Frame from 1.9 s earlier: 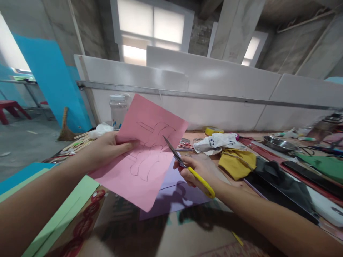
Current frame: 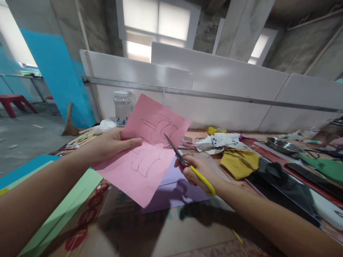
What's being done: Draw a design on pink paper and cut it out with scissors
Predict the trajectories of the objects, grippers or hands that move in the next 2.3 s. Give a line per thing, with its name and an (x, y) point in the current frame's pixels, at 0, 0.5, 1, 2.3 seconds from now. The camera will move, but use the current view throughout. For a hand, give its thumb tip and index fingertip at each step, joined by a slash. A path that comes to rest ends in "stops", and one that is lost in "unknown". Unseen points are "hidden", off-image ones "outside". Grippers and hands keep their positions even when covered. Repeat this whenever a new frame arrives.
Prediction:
pink paper with cake drawing: (144, 148) (146, 153) (147, 152) (148, 164)
right hand: (177, 171)/(176, 168) (183, 170)/(178, 169) (185, 167)/(182, 169) (180, 177)/(177, 166)

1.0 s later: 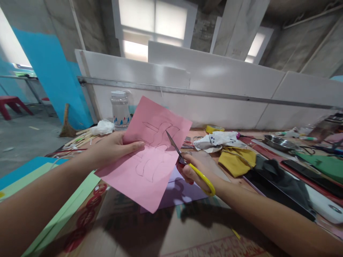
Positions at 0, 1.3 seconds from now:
pink paper with cake drawing: (146, 152) (147, 164)
right hand: (184, 166)/(181, 169) (179, 176)/(176, 166)

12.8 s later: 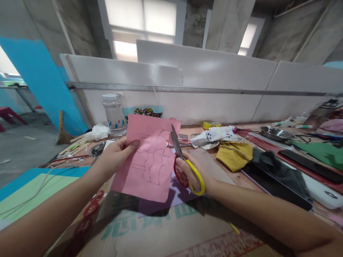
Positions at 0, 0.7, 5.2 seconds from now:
pink paper with cake drawing: (147, 157) (127, 145) (133, 153)
yellow and red handled scissors: (184, 161) (178, 148) (181, 153)
left hand: (144, 142)/(141, 146) (131, 127)/(129, 136) (136, 134)/(132, 143)
right hand: (174, 157)/(173, 162) (174, 146)/(169, 154) (175, 149)/(170, 160)

